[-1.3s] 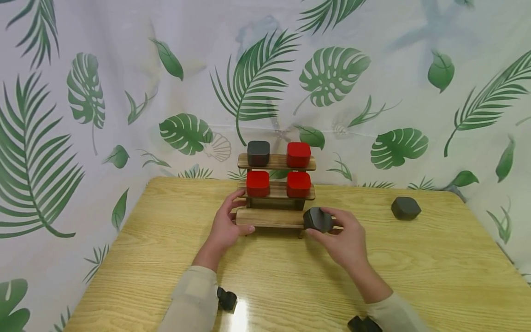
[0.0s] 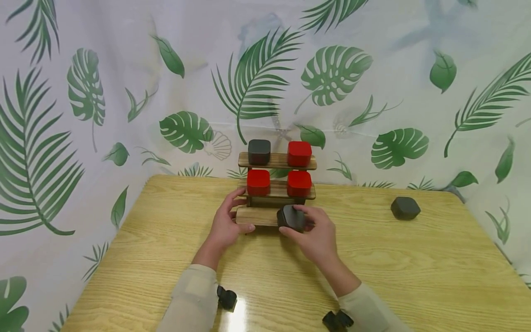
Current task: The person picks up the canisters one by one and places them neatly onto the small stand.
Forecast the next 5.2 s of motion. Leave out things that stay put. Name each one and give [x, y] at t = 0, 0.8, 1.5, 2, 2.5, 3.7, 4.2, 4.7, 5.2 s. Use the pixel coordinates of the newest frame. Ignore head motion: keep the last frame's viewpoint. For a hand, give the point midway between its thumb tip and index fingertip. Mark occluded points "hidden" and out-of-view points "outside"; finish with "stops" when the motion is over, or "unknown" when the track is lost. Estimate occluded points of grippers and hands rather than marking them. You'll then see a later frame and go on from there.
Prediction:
dark gray square canister: [290, 219] [277, 214] [266, 213] [261, 212] stops
right hand: [294, 213] [279, 210] [269, 209] [263, 208] [262, 208] [261, 207] [273, 209] [288, 210] [299, 209]

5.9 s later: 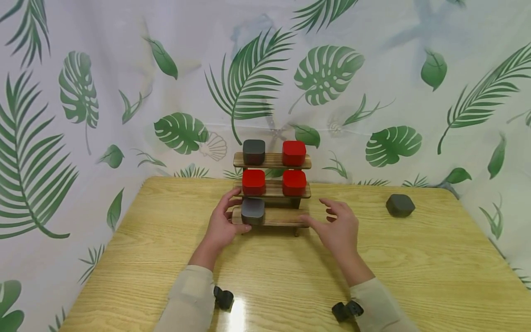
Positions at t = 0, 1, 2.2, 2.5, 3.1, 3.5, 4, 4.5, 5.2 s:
right hand: [315, 205] [340, 204] [371, 201] [380, 198] [386, 196] stops

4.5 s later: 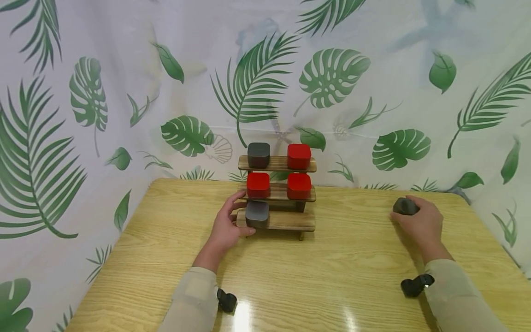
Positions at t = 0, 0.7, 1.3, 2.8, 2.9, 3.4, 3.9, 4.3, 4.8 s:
dark gray square canister: [406, 207] [405, 206] [405, 206] [390, 198] [390, 198] [382, 198] [374, 200] [367, 205] [354, 213]
right hand: [396, 201] [396, 201] [397, 200] [382, 191] [381, 191] [375, 192] [368, 195] [361, 199] [350, 206]

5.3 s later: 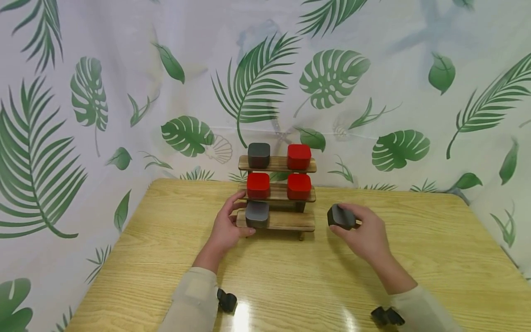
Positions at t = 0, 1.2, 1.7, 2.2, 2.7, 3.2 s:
dark gray square canister: [341, 218] [318, 220] [312, 218] [305, 217] [300, 217] [300, 218]
right hand: [338, 211] [317, 215] [310, 213] [304, 212] [299, 212] [298, 214]

